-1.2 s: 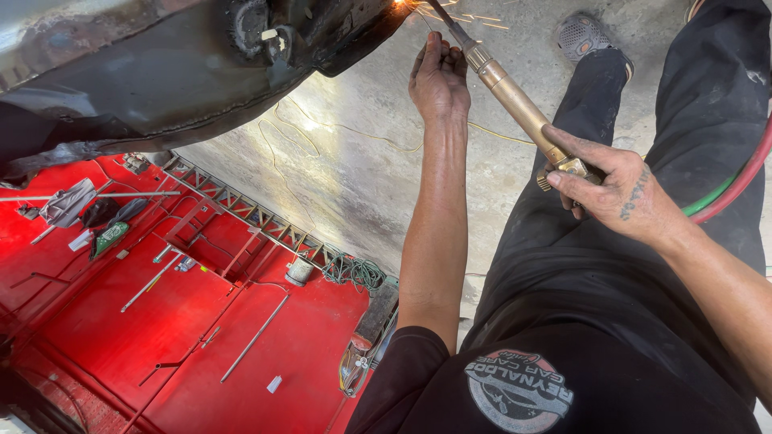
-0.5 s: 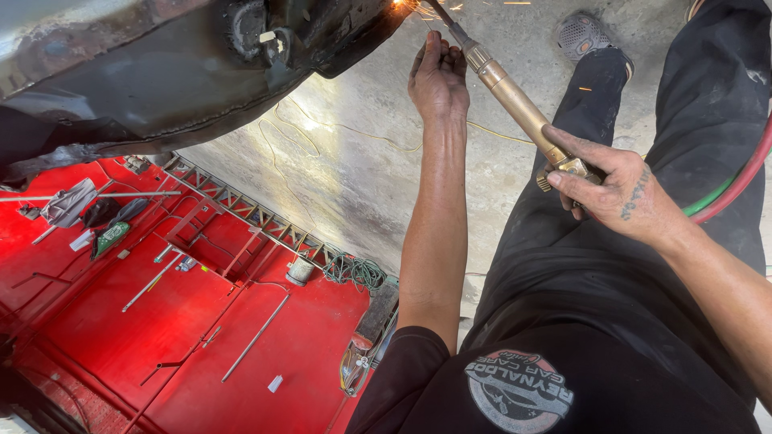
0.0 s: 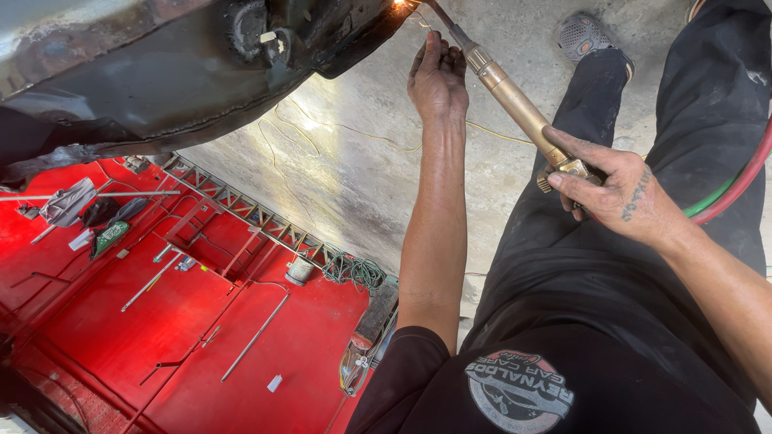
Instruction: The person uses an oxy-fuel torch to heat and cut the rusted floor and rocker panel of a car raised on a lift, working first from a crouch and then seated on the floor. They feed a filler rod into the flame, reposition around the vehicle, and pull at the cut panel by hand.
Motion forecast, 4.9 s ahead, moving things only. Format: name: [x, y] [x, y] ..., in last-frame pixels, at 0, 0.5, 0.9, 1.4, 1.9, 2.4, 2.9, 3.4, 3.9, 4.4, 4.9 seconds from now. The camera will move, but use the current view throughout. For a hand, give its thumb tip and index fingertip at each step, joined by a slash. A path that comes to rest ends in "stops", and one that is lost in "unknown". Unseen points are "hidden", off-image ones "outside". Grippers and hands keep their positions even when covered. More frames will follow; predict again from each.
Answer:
brass oxy-fuel torch with hoses: [516, 104] [516, 104] [519, 103] [538, 108] [682, 107] [714, 93] [737, 85] [717, 89] [636, 91] [613, 130] [608, 150]
thin metal filler rod: [423, 20] [425, 19] [426, 19] outside outside hidden hidden hidden hidden hidden hidden
yellow-handled hammer: hidden hidden hidden hidden hidden outside outside outside [418, 280] [413, 129] [420, 60]
left hand: [430, 40]/[437, 37] [430, 38]/[437, 36] [431, 38]/[438, 36] [448, 51]/[458, 53] outside outside outside unknown
right hand: [550, 182]/[545, 131] [552, 182]/[545, 131] [555, 181]/[548, 130] [578, 191]/[575, 135] [707, 208]/[717, 148] [767, 209]/outside outside [758, 193]/[771, 125] [661, 198]/[692, 142] [621, 228]/[661, 163] [595, 236]/[631, 186]

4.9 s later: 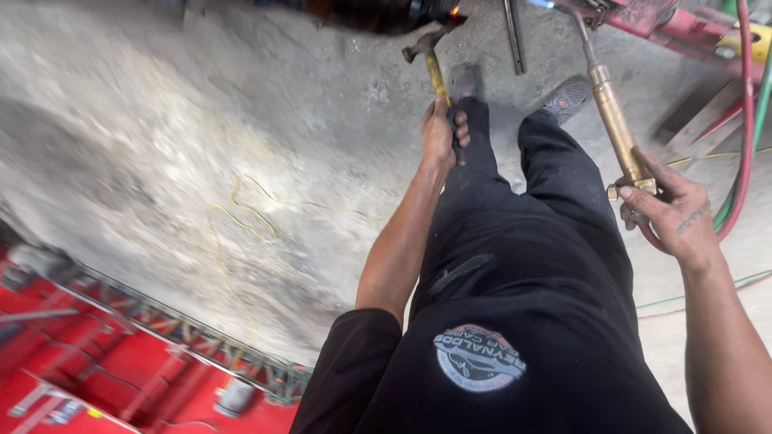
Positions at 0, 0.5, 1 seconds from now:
brass oxy-fuel torch with hoses: [615, 124] [590, 129] [589, 173]
left hand: [439, 95]/[455, 103] [427, 100]/[437, 117] [423, 100]/[435, 119]
right hand: [623, 192]/[637, 151] [588, 202]/[605, 166] [593, 252]/[610, 210]

